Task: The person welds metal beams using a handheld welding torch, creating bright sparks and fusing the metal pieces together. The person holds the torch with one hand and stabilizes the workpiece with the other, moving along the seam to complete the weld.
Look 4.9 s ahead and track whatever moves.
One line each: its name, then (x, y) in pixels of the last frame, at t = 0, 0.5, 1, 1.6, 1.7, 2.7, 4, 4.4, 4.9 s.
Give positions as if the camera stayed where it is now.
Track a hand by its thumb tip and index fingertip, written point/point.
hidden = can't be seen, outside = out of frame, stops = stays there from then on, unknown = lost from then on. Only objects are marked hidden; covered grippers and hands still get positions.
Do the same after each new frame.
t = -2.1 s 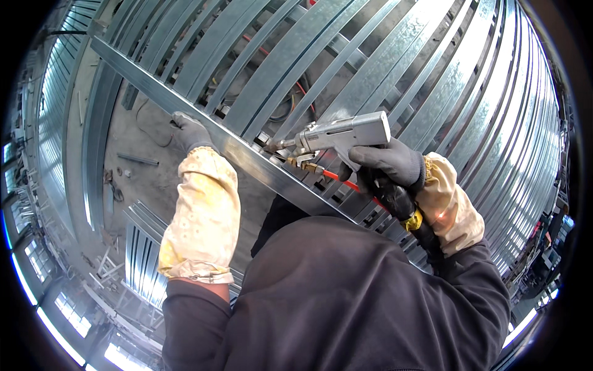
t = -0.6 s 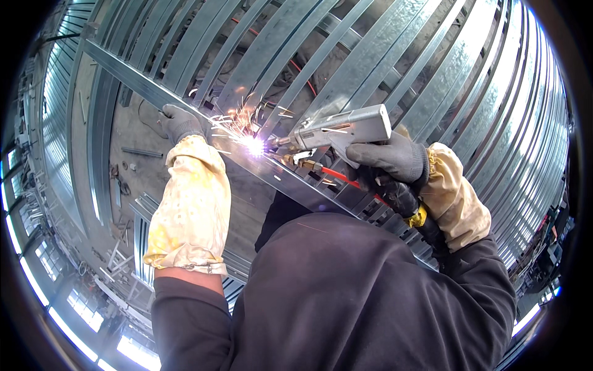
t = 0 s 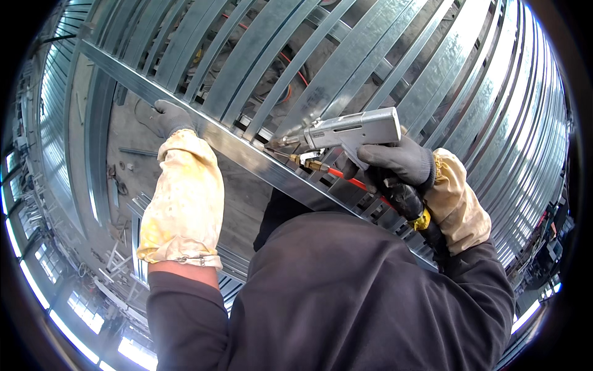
silver handheld laser welding gun: (352, 133) (352, 137) (349, 135) (350, 136) (350, 137) (356, 143) (363, 152) (365, 155) (369, 158)
right hand: (361, 149)/(349, 153) (361, 154)/(352, 160) (357, 153)/(359, 168) (357, 156)/(361, 173) (357, 156)/(362, 173) (362, 163)/(361, 174) (370, 171)/(370, 184) (370, 176)/(367, 185) (375, 177)/(370, 188)

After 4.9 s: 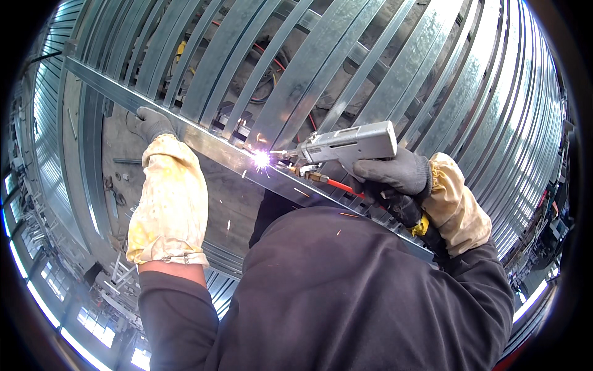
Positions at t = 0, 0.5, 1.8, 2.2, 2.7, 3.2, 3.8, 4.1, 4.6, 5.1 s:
silver handheld laser welding gun: (350, 147) (354, 150) (363, 162) (345, 143) (326, 131) (326, 132) (330, 134) (331, 134) (331, 135) (337, 140)
right hand: (358, 166)/(355, 177) (360, 169)/(361, 182) (374, 183)/(358, 173) (357, 166)/(345, 158) (334, 153)/(325, 152) (332, 154)/(327, 155) (336, 159)/(332, 161) (337, 159)/(332, 160) (337, 160)/(332, 162) (344, 165)/(336, 159)

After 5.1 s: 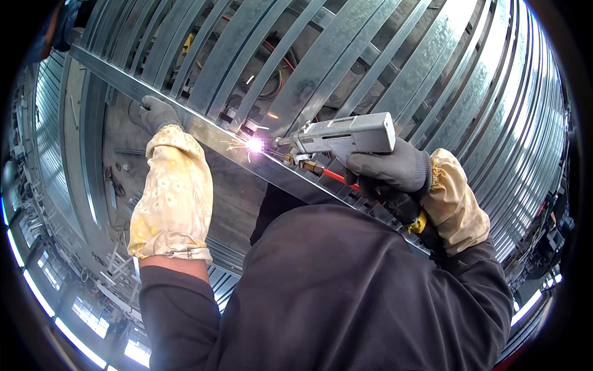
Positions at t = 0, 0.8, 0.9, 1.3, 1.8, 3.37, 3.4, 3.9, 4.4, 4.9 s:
silver handheld laser welding gun: (346, 137) (351, 144) (352, 144) (355, 147) (360, 150) (524, 263) (525, 283) hidden hidden (541, 200)
left hand: (144, 98)/(149, 104) (145, 98)/(151, 104) (145, 99)/(150, 105) (145, 98)/(150, 104) (145, 98)/(150, 104) (158, 89)/(164, 93) (160, 88)/(165, 93) (159, 83)/(157, 90) (192, 146)/(182, 124) outside
right hand: (352, 162)/(343, 156) (355, 167)/(349, 168) (356, 168)/(349, 168) (362, 171)/(353, 169) (366, 173)/(355, 169) (496, 296)/(498, 265) (497, 311)/(500, 282) unknown

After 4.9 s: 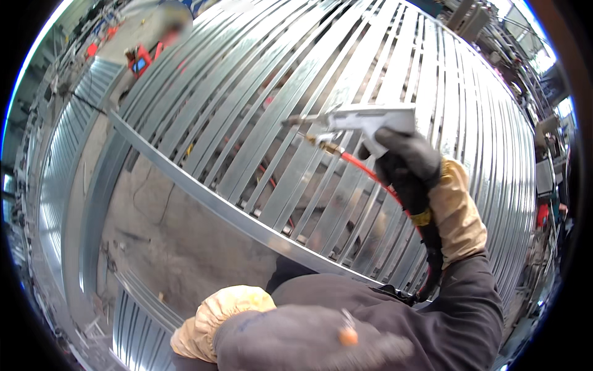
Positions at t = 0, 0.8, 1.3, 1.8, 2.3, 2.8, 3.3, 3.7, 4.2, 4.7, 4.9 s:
silver handheld laser welding gun: (369, 122) (257, 168) (264, 175) (264, 172) (252, 212) (265, 227) (269, 182) (259, 173) (259, 175) stops
left hand: outside/(381, 345) (258, 210)/(260, 205) (261, 201)/(268, 198) (258, 197)/(265, 196) (258, 219)/(266, 214) (271, 217)/(277, 211) (265, 204)/(273, 204) (255, 198)/(264, 197) (254, 198)/(265, 197) (262, 209)/(262, 200) (263, 213)/(260, 196)
right hand: (373, 133)/(364, 144) (259, 176)/(260, 175) (258, 178)/(259, 175) (258, 178)/(260, 176) (248, 220)/(231, 189) (264, 232)/(244, 205) (266, 195)/(258, 181) (253, 180)/(254, 174) (251, 183)/(253, 177) stops

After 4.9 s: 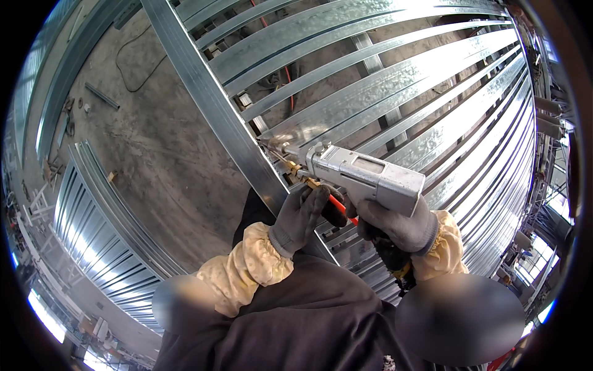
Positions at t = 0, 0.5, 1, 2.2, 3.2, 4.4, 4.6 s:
silver handheld laser welding gun: (361, 175) (359, 178) (360, 182) (363, 190) (366, 200) (368, 206) (368, 207)
left hand: (317, 206)/(330, 185) (315, 207)/(326, 185) (327, 207)/(326, 192) (325, 207)/(332, 204) (330, 210)/(341, 215) (335, 219)/(344, 219) (337, 218)/(347, 218)
right hand: (364, 209)/(354, 184) (362, 212)/(351, 190) (363, 215)/(352, 191) (367, 221)/(356, 203) (370, 230)/(358, 209) (372, 236)/(360, 213) (372, 238)/(360, 213)

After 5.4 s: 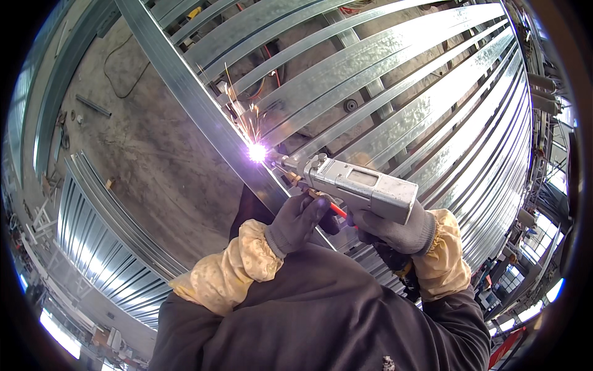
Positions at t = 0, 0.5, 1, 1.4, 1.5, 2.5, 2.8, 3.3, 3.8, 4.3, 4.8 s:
silver handheld laser welding gun: (356, 186) (359, 189) (361, 190) (365, 192) (367, 192) (353, 196) (355, 196) (359, 194) (361, 194) (368, 195) (351, 200)
left hand: (323, 199)/(336, 200) (327, 201)/(335, 214) (324, 202)/(333, 212) (326, 203)/(337, 213) (328, 204)/(337, 217) (325, 209)/(335, 206) (324, 203)/(337, 208) (322, 203)/(338, 202) (327, 205)/(337, 199) (333, 202)/(341, 207) (323, 207)/(331, 206)
right hand: (360, 218)/(347, 191) (361, 221)/(349, 193) (363, 223)/(352, 193) (368, 225)/(353, 198) (368, 226)/(355, 195) (360, 227)/(349, 178) (362, 228)/(349, 176) (364, 231)/(348, 193) (365, 230)/(349, 192) (370, 235)/(359, 187) (357, 233)/(346, 176)

